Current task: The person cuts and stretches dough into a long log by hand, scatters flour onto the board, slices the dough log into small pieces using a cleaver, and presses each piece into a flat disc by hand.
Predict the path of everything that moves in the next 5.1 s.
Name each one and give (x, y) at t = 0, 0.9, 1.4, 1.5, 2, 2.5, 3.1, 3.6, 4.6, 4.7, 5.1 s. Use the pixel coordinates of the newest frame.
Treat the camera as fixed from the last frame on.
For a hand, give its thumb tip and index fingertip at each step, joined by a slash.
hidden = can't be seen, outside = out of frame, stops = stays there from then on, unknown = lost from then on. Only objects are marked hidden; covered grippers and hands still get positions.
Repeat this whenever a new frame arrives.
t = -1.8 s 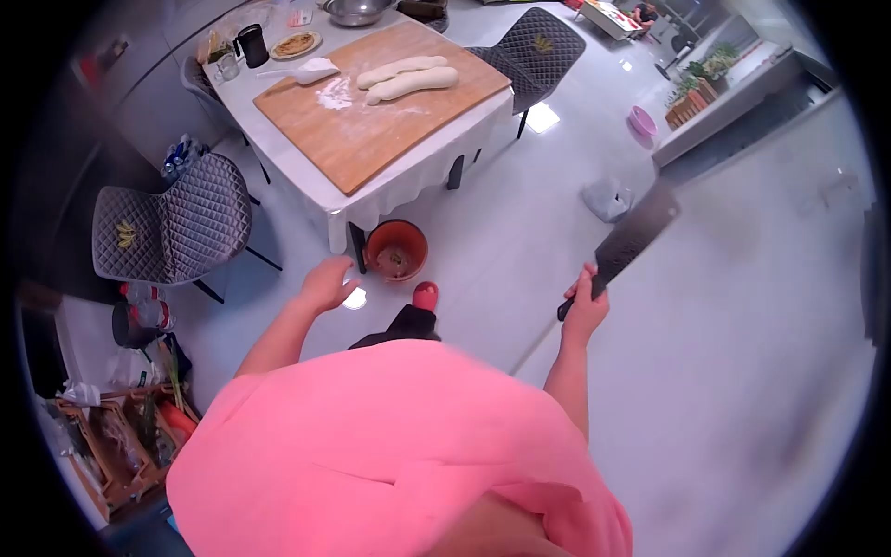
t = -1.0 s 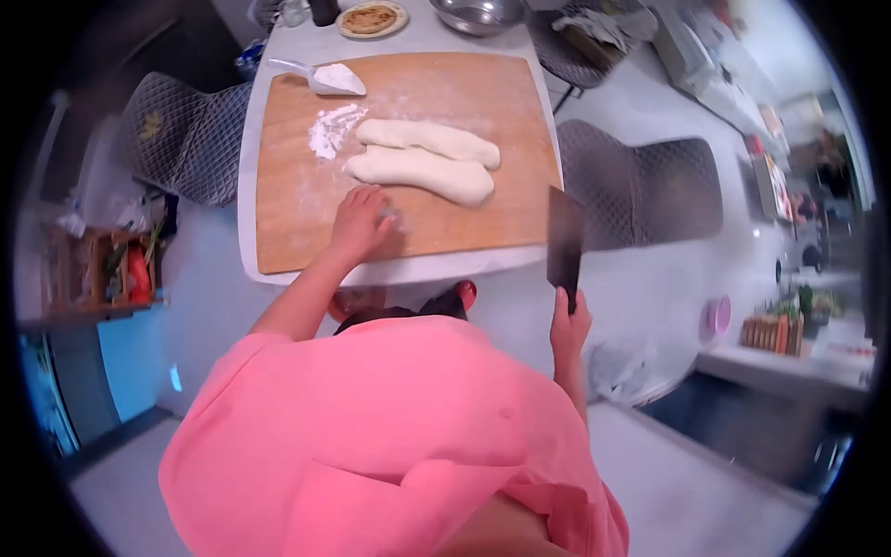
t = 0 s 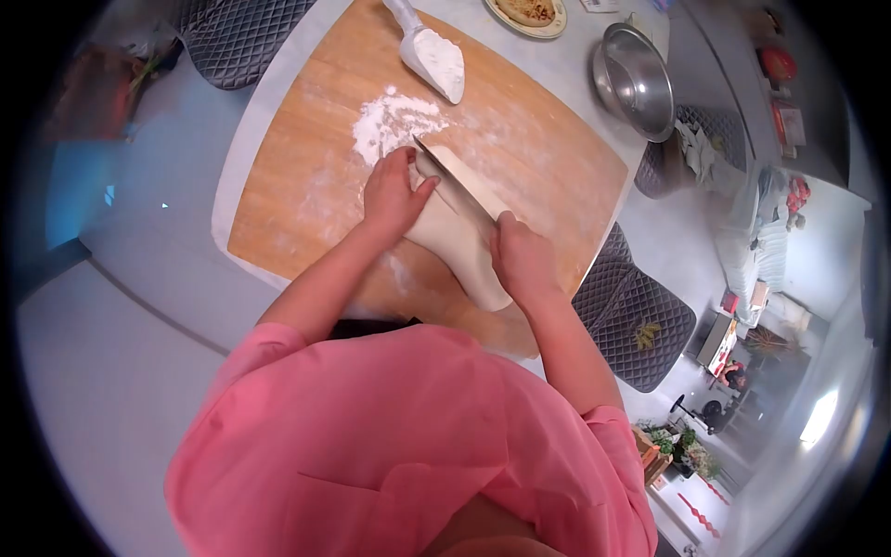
metal cleaver with black handle: (462, 185) (456, 151) (504, 223) (508, 230) (512, 238) (488, 214) (544, 233) (545, 271) (588, 186) (578, 185) (577, 191)
thick dough log: (451, 234) (453, 247) (462, 261) (462, 259) (459, 256) (460, 259) (448, 276) (448, 272) (469, 281) stops
left hand: (434, 179)/(416, 154) (407, 222)/(397, 206) (475, 242)/(475, 218) (474, 243)/(475, 220) (472, 246)/(485, 227) (472, 256)/(486, 242) (476, 295)/(479, 265) (515, 311)/(518, 263) (453, 236)/(450, 209) (458, 243)/(449, 221) (452, 268)/(457, 243)
right hand: (497, 232)/(506, 236) (478, 194)/(489, 191) (540, 265)/(550, 260) (545, 271)/(554, 266) (548, 276)/(553, 271) (516, 252)/(523, 250) (570, 277)/(576, 269) (570, 304)/(574, 301) (586, 229)/(601, 212) (579, 223)/(593, 207) (485, 284)/(493, 244)

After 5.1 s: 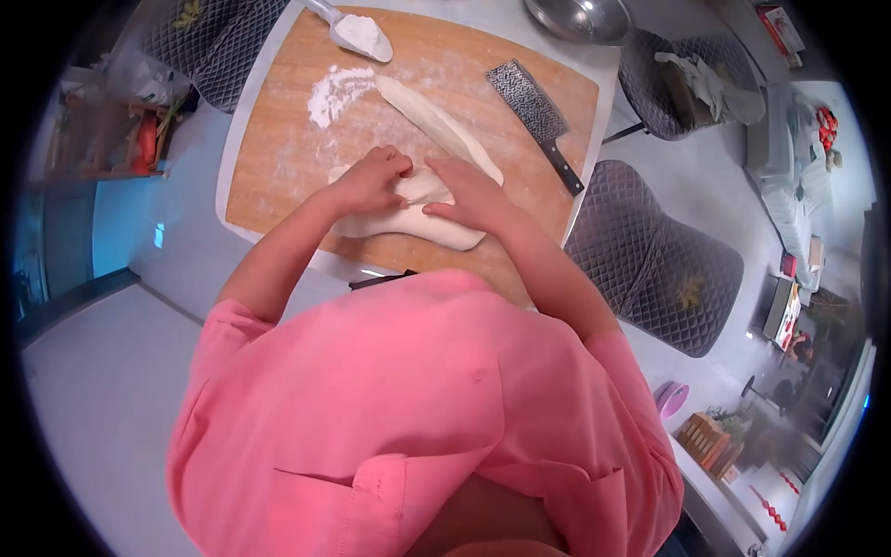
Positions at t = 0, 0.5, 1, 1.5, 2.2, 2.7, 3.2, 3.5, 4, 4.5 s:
thick dough log: (415, 213) (408, 225) (410, 233) (406, 230) (407, 238) (402, 241) (463, 90) (481, 38) (464, 40) (467, 43)
left hand: (404, 202)/(404, 176) (385, 239)/(396, 197) (404, 263)/(407, 217) (398, 225)/(387, 214) (370, 241)/(350, 203) (371, 258)/(377, 215) (397, 94)/(442, 54) (423, 28)/(465, 7) (466, 68)/(470, 17) (445, 74)/(459, 22)
right hand: (428, 205)/(431, 166) (437, 243)/(447, 209) (428, 267)/(423, 233) (412, 236)/(416, 211) (454, 251)/(470, 216) (421, 271)/(426, 216) (492, 112)/(489, 72) (499, 44)/(499, 26) (467, 57)/(476, 15) (473, 77)/(477, 37)

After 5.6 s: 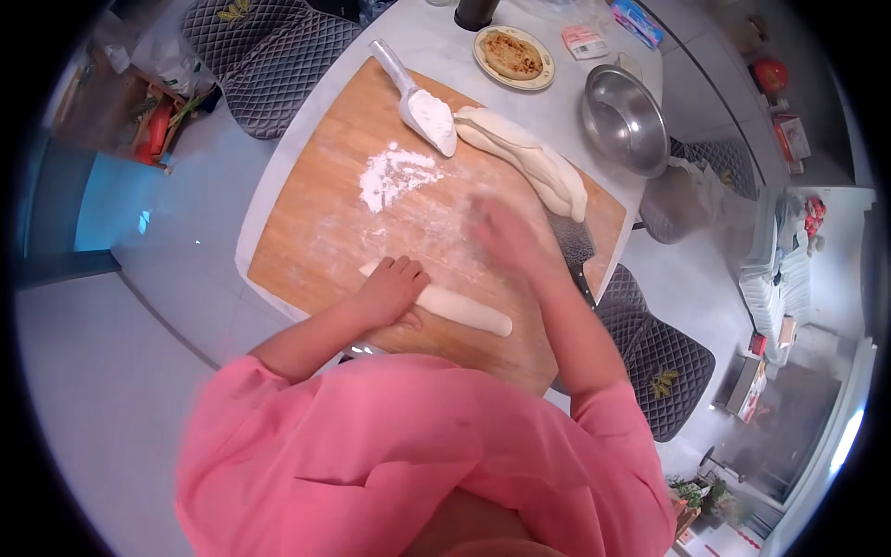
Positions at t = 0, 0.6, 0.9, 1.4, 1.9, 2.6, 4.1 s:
clear plastic flour scoop: (425, 116) (419, 114) (414, 128) (413, 136) (421, 142) stops
slender dough log: (441, 301) (445, 284) (445, 284) (445, 284) (445, 284) (445, 284) (449, 277)
left hand: (415, 309)/(421, 282) (414, 69)/(410, 79) (405, 87)/(407, 92) (397, 96)/(400, 102) (410, 212)/(396, 178) (420, 344)/(442, 321) (434, 329)/(452, 294)
right hand: (472, 224)/(474, 205) (427, 113)/(436, 104) (434, 131)/(436, 125) (509, 240)/(505, 223) (480, 257)/(479, 219) (485, 297)/(473, 265) (458, 332)/(474, 297)

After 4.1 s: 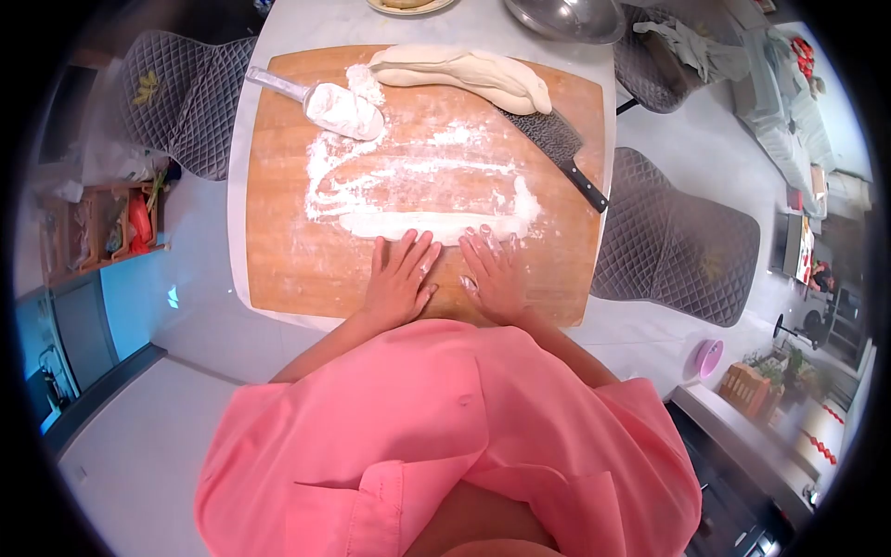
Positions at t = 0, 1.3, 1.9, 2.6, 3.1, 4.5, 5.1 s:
slender dough log: (433, 226) (415, 206) (407, 174) (439, 168) (471, 204) (484, 245) (488, 259)
left hand: (433, 284)/(437, 243) (398, 170)/(393, 179) (380, 126)/(372, 132) (481, 132)/(466, 134) (544, 206)/(529, 182) (521, 295)/(504, 275) (550, 292)/(537, 250)
right hand: (461, 278)/(461, 236) (433, 274)/(425, 259) (448, 269)/(443, 247) (456, 269)/(458, 254) (445, 281)/(449, 263) (476, 293)/(495, 219) (456, 361)/(465, 303)

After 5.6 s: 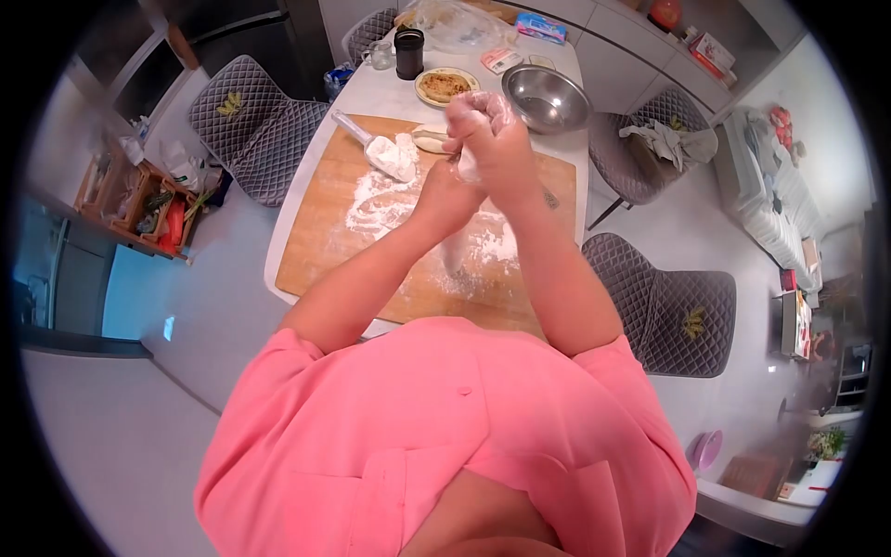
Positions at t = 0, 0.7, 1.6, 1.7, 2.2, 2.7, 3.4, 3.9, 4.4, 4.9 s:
slender dough log: (462, 188) (469, 191) (467, 194) (469, 199) (474, 207) (481, 202) (501, 196) (516, 190) (476, 205) (463, 218)
left hand: (496, 186)/(485, 188) (500, 205)/(496, 191) (484, 211)/(474, 195) (481, 213)/(470, 198) (486, 223)/(472, 206) (472, 231)/(470, 205) (475, 237)/(469, 222) (474, 239)/(467, 227) (488, 251)/(495, 240) (494, 197)/(485, 194)
right hand: (456, 97)/(451, 118) (471, 104)/(484, 115) (468, 153)/(475, 147) (465, 155)/(476, 148) (472, 164)/(478, 156) (508, 140)/(510, 148) (569, 117)/(565, 125) (607, 97)/(604, 110) (488, 86)/(473, 110) (478, 90)/(466, 144)

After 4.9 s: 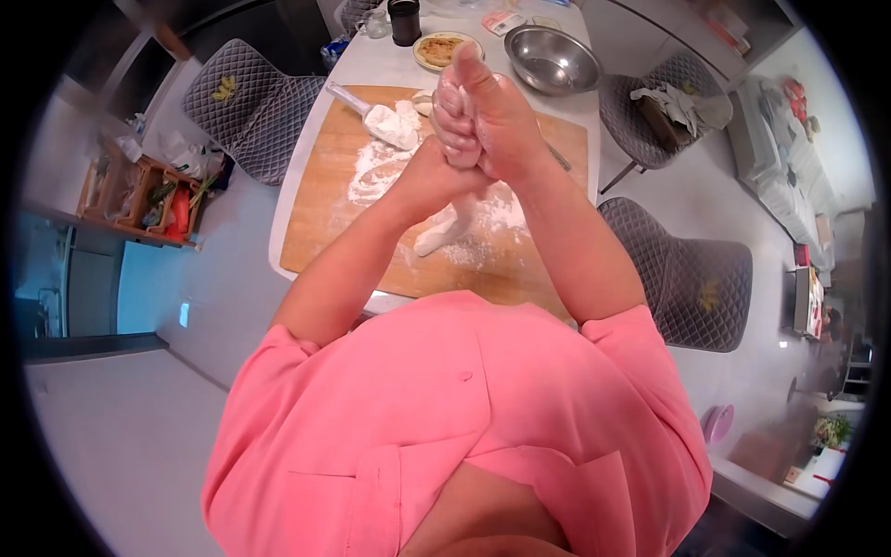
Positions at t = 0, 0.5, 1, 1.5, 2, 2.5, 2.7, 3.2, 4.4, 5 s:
slender dough log: (464, 188) (465, 161) (461, 170) (453, 184) (445, 173) (444, 182) (438, 182) (429, 186) (440, 178) (449, 184)
left hand: (498, 164)/(488, 160) (493, 170)/(480, 170) (486, 178)/(475, 175) (467, 121)/(461, 133) (438, 96)/(423, 111) (416, 95)/(404, 108) (402, 94)/(388, 108) (379, 93)/(366, 109) (347, 109)/(347, 121) (423, 203)/(445, 225)
right hand: (469, 47)/(461, 107) (448, 86)/(461, 94) (439, 130)/(453, 120) (444, 145)/(428, 142) (428, 209)/(424, 184) (445, 227)/(438, 212) (451, 234)/(446, 223) (460, 246)/(452, 222) (515, 209)/(515, 195) (468, 135)/(465, 141)

